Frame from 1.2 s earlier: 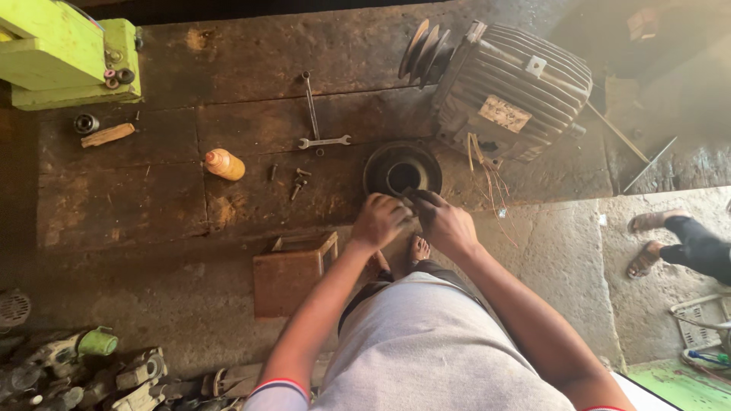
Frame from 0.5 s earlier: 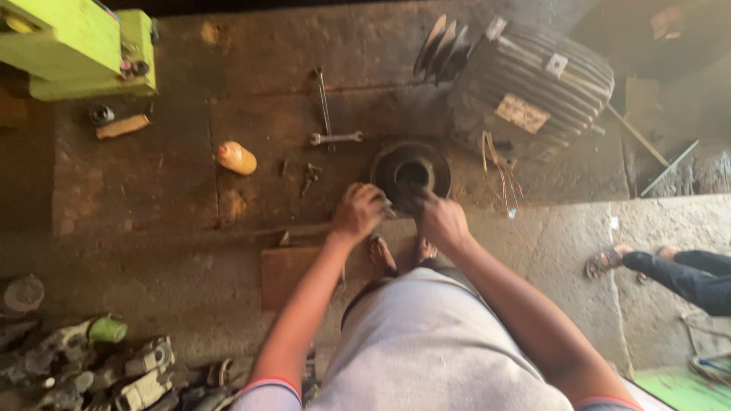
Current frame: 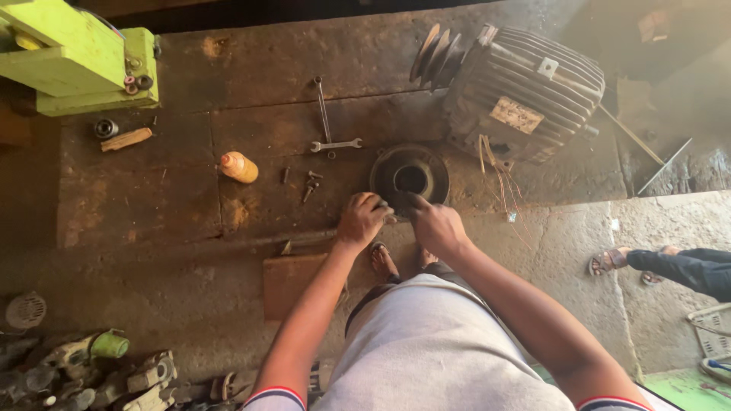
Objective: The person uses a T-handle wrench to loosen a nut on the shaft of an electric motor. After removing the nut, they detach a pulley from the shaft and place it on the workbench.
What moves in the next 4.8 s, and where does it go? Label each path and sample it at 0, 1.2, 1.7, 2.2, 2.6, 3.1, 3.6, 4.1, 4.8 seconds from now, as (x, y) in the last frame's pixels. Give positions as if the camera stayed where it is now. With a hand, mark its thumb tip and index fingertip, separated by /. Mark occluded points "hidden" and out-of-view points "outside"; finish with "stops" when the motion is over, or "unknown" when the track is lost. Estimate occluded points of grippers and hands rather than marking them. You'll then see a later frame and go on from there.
left hand: (382, 216)/(388, 209) (372, 222)/(382, 212) (384, 226)/(393, 210) (395, 223)/(398, 214) (389, 221)/(392, 208) (402, 223)/(398, 210) (413, 226)/(408, 214) (414, 222)/(408, 211) (420, 220)/(416, 209)
right hand: (415, 214)/(405, 207) (422, 232)/(409, 211) (414, 219)/(398, 204) (414, 213)/(395, 201) (419, 211)/(401, 193) (421, 200)/(403, 191) (438, 186)/(421, 171) (430, 173)/(411, 162) (449, 185)/(446, 179)

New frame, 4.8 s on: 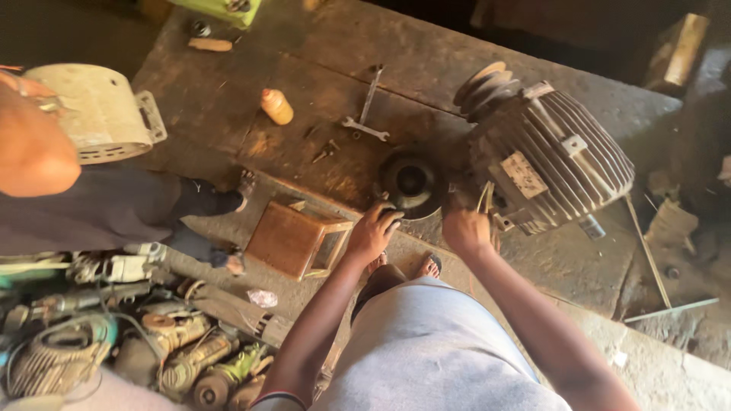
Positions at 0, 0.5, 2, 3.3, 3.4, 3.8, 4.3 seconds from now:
metal hammer: hidden hidden hidden hidden outside outside (678, 211)
left hand: (400, 225)/(402, 214) (391, 221)/(395, 208) (382, 189)/(378, 184) (403, 216)/(397, 212) (405, 209)/(399, 208) (399, 200)/(385, 207) (402, 157)/(405, 144)
right hand: (449, 213)/(450, 207) (443, 222)/(441, 221) (460, 193)/(466, 177) (701, 176)/outside (728, 191)/outside outside (625, 234)/(650, 215)

